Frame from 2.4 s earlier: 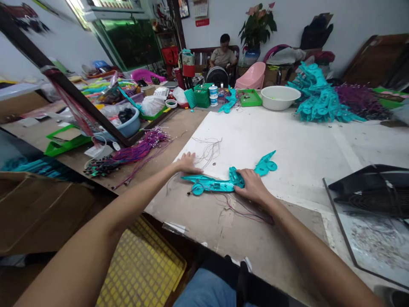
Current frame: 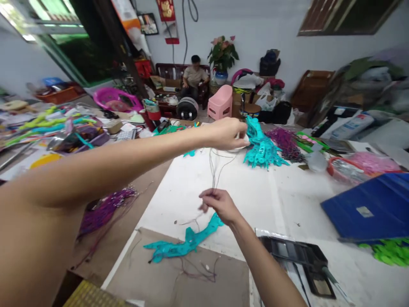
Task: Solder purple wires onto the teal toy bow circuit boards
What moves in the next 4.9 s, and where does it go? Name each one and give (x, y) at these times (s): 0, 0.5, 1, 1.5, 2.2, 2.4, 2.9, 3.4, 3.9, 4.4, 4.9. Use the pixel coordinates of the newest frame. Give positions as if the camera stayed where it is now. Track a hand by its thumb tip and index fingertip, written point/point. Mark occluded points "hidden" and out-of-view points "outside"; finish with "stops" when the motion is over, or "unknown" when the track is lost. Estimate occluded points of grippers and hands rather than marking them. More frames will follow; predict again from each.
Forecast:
teal toy bow: (190, 241) (190, 241) (190, 241) (190, 241) (190, 241) (190, 241) (190, 241) (193, 244) (190, 245) (200, 274) hidden
bunch of long thin wires: (215, 172) (196, 196) (196, 159) hidden hidden hidden hidden hidden hidden hidden hidden
short wire scrap: (132, 251) (132, 251) (132, 251) (133, 250) (134, 250) (129, 247) (185, 268) hidden hidden hidden hidden
left hand: (247, 146)/(241, 143) (170, 191)/(163, 199) (177, 166)/(176, 173) (180, 163)/(180, 162) (129, 259)/(131, 256) (126, 257)/(128, 257) (181, 281)/(180, 288) (176, 257)/(179, 244) (182, 268)/(183, 249) outside/(193, 282) unknown
right hand: (205, 197)/(202, 191) (232, 203)/(234, 211) (230, 141)/(229, 141) (210, 162)/(210, 159) (189, 254)/(189, 236) (189, 255)/(194, 241) (188, 266)/(187, 272) outside outside/(223, 294) outside unknown

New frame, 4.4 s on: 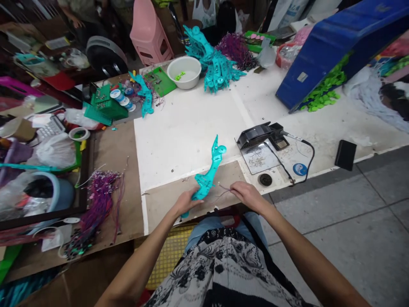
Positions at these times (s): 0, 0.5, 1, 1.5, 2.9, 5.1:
teal toy bow: (204, 182) (343, 230) outside outside hidden hidden
left hand: (204, 201)/(202, 189) (348, 266)/(332, 234) outside outside unknown
right hand: (232, 191)/(231, 192) (408, 229)/(395, 225) outside outside unknown

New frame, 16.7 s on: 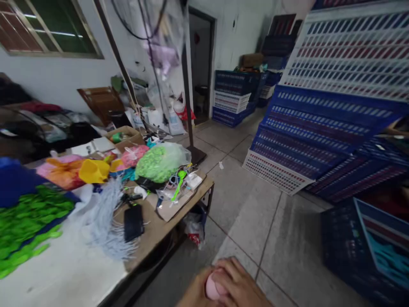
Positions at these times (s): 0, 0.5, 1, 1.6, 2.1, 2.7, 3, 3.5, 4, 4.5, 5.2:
pink thermos bottle: (214, 291) (248, 184) (231, 125) (217, 103) (191, 97) (165, 106) (151, 110) (144, 112) (136, 110) (131, 112) (126, 118)
pink thermos lid: (217, 283) (258, 171) (249, 129) (214, 99) (191, 100) (155, 113) (141, 125) stops
black electric kettle: hidden hidden hidden hidden (120, 121) (120, 121) (120, 121) (120, 121) (117, 120) (111, 105) (114, 104)
left hand: (228, 304)/(224, 276) (255, 190)/(249, 185) (236, 125)/(235, 125) (219, 102)/(218, 103) (194, 94)/(191, 97) (165, 102)/(163, 107) (150, 106)/(150, 112) (141, 109)/(144, 115) (132, 108)/(136, 113) (128, 111)/(130, 114) (129, 117)/(125, 118)
right hand: (220, 295)/(212, 279) (259, 176)/(253, 169) (248, 129)/(249, 130) (215, 98)/(213, 100) (192, 99)/(190, 101) (157, 114)/(153, 116) (143, 126)/(140, 128) (120, 115)/(114, 117) (103, 113)/(110, 117) (96, 97)/(98, 101) (103, 100)/(103, 102)

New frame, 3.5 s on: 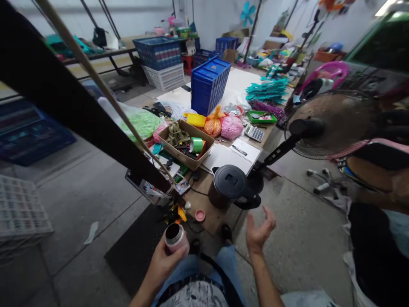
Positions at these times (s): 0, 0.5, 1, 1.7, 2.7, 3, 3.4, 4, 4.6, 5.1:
pink thermos bottle: (176, 239) (204, 238) (215, 223) (234, 220) (237, 219) (238, 220) (238, 221) (236, 221) (239, 221) (230, 226)
black electric kettle: (229, 187) (229, 182) (255, 193) (279, 229) (279, 231) (280, 232) (280, 233) (278, 230) (280, 227) hidden
left hand: (186, 245)/(182, 231) (216, 237)/(202, 229) (227, 225)/(214, 213) (232, 228)/(233, 211) (238, 227)/(237, 212) (239, 228)/(237, 212) (241, 230)/(238, 214) (242, 229)/(238, 214) (243, 228)/(239, 213) (238, 229)/(230, 217)
right hand: (247, 213)/(258, 207) (258, 177)/(251, 188) (293, 177)/(296, 190) (304, 211)/(314, 223) (297, 213)/(313, 224) (298, 214)/(314, 225) (297, 214)/(317, 225) (296, 212)/(314, 223) (297, 207)/(315, 218) unknown

